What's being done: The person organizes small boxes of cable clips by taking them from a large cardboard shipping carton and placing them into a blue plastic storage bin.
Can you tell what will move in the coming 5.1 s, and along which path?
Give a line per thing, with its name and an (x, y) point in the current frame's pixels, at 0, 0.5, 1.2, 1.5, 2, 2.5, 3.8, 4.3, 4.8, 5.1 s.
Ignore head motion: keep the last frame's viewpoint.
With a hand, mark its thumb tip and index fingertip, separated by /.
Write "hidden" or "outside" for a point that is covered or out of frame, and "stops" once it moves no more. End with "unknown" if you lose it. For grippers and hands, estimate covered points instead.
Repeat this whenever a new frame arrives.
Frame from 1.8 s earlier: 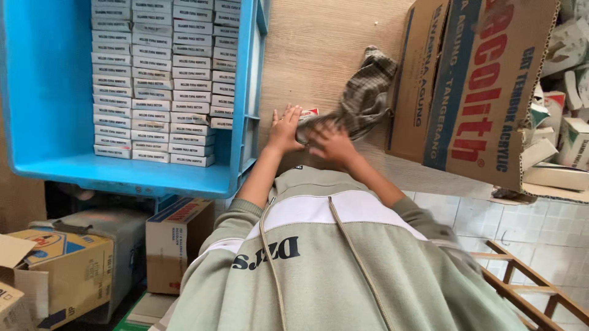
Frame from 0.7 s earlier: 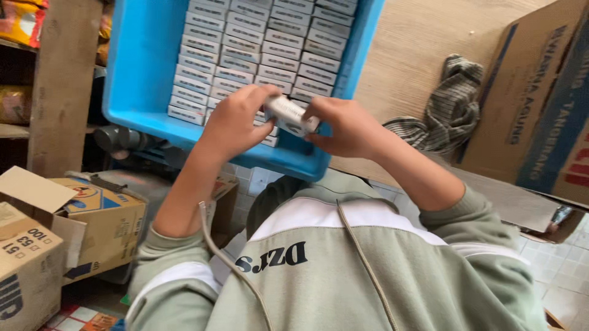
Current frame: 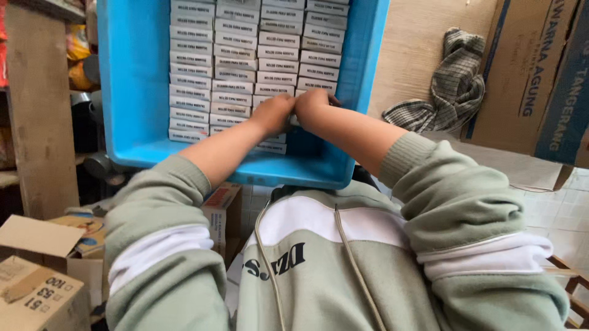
small white cable clip box: (302, 128) (302, 120) (312, 116) (317, 119) (322, 115) (314, 115) hidden hidden hidden hidden
left hand: (294, 127)/(299, 112) (291, 124)/(299, 117) (300, 130)/(302, 106) (327, 106)/(340, 89) (319, 103)/(336, 77) (315, 108)/(336, 84) outside outside outside outside
right hand: (307, 117)/(316, 113) (329, 109)/(337, 116) (291, 135)/(293, 137) (293, 118)/(287, 120) (320, 134)/(313, 126) (322, 144)/(315, 137) outside outside outside outside

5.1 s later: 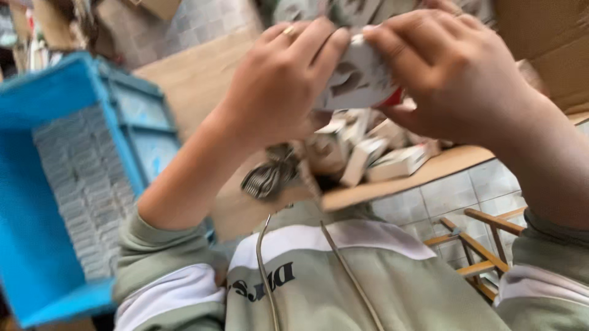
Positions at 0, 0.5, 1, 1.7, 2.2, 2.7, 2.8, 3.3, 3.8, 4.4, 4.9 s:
small white cable clip box: (357, 78) (226, 206) (232, 205) (235, 193) (236, 202) (239, 197) stops
grey checked cloth: (271, 173) (271, 173) (271, 173) (260, 153) (262, 154) (263, 155) (261, 155) (263, 156) (265, 154) (261, 156) (257, 154)
left hand: (328, 113)/(345, 34) (248, 239)/(225, 216) (243, 219)/(216, 191) (248, 212)/(223, 178) (251, 220)/(222, 183) (252, 216)/(229, 180) stops
right hand: (370, 99)/(371, 35) (249, 197)/(210, 195) (235, 200)/(207, 206) (239, 221)/(225, 200) (237, 222)/(230, 190) (249, 228)/(237, 198) (239, 219)/(232, 189) (236, 219)/(227, 190) (253, 233)/(235, 208) (253, 224)/(239, 201) (239, 214)/(227, 187)

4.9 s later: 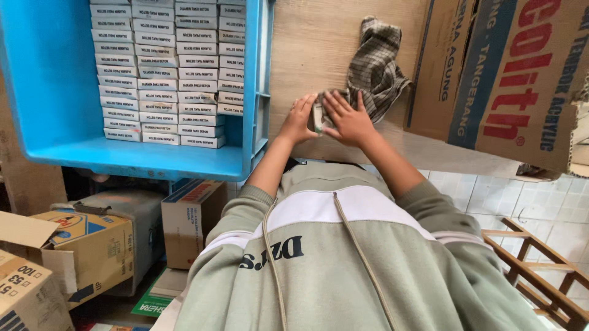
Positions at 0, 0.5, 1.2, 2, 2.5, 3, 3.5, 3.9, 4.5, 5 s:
small white cable clip box: (321, 115) (325, 111) (326, 108) (332, 100) (333, 101) (332, 97) stops
left hand: (324, 139)/(326, 88) (325, 139)/(326, 88) (324, 136)/(326, 86) (329, 130)/(333, 79) (329, 129)/(334, 78) (334, 130)/(336, 71) (347, 121)/(350, 66) (348, 120)/(348, 66) (346, 123)/(348, 64) (346, 117)/(347, 64)
right hand: (316, 133)/(315, 97) (311, 140)/(314, 104) (311, 155)/(303, 125) (309, 146)/(309, 110) (313, 137)/(306, 109) (366, 103)/(359, 91) (320, 111)/(321, 81) (319, 107)/(328, 72) (318, 110)/(337, 77) (317, 122)/(330, 87)

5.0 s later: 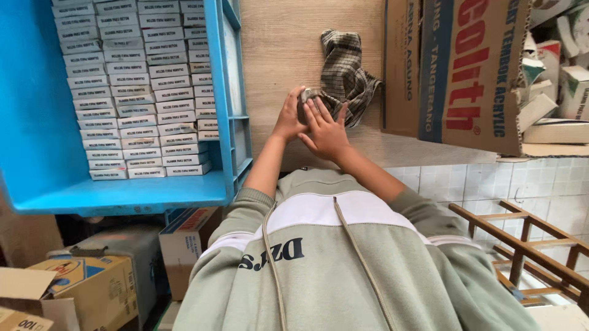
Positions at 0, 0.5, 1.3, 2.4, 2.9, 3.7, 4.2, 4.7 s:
small white cable clip box: (304, 108) (307, 106) (306, 107) (301, 103) (299, 115) (292, 115) (290, 116) (287, 119)
grey checked cloth: (346, 77) (345, 78) (345, 78) (345, 78) (344, 84) (337, 81) stops
left hand: (320, 127)/(312, 78) (322, 128)/(311, 76) (319, 127)/(310, 78) (319, 120)/(312, 73) (303, 139)/(303, 85) (299, 144)/(289, 96) stops
right hand: (292, 136)/(300, 101) (298, 136)/(303, 98) (288, 124)/(297, 83) (284, 123)/(290, 86) (342, 129)/(333, 118) (282, 154)/(284, 118) (280, 140)/(278, 105) (278, 138)/(272, 107)

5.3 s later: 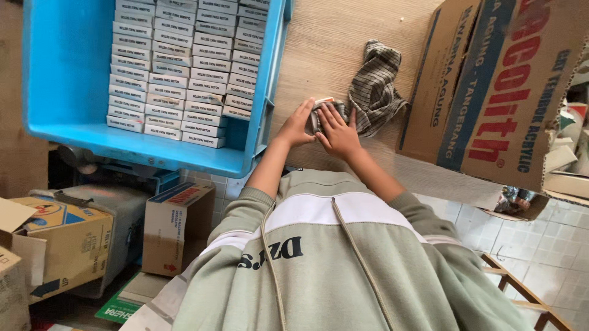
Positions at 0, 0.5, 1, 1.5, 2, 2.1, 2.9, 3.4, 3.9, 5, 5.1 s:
small white cable clip box: (321, 113) (323, 113) (329, 111) (327, 105) (328, 109) (326, 108) (327, 113) (319, 112) (321, 111) (213, 108) (209, 115)
left hand: (323, 143)/(324, 93) (324, 142)/(320, 90) (338, 140)/(340, 84) (329, 143)/(337, 91) (322, 129)/(334, 81) (325, 128)/(334, 81) (324, 145)/(331, 86) (326, 142)/(323, 90) (321, 139)/(317, 93) (192, 125)/(184, 95) (189, 129)/(188, 110)
right hand: (309, 134)/(311, 106) (316, 135)/(315, 110) (348, 120)/(345, 103) (315, 133)/(319, 104) (315, 144)/(321, 115) (312, 130)/(321, 101) (346, 125)/(348, 117) (305, 132)/(316, 100) (315, 135)/(326, 107) (247, 123)/(230, 105) (240, 120)/(235, 115)

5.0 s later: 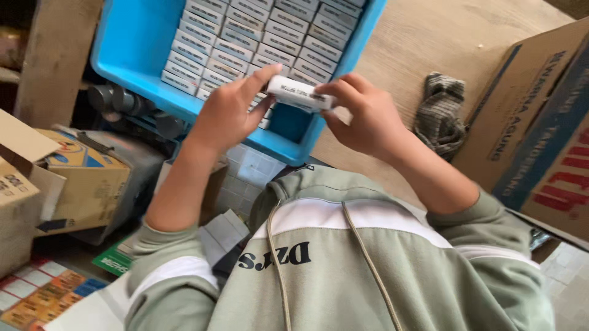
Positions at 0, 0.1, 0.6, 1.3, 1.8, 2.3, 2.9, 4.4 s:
small white cable clip box: (299, 94) (284, 98) (278, 102) (292, 110) (301, 114) (307, 112) (312, 106) hidden
left hand: (271, 105)/(277, 75) (259, 107)/(267, 88) (276, 111)/(291, 93) (277, 106)/(286, 96) (285, 103)/(321, 102) (294, 104)/(322, 89) (313, 105)/(332, 86) outside
right hand: (326, 116)/(319, 95) (311, 111)/(309, 104) (296, 114)/(297, 111) (286, 113)/(294, 113) (299, 128)/(301, 132) (323, 106)/(317, 110) (310, 134)/(309, 118) outside

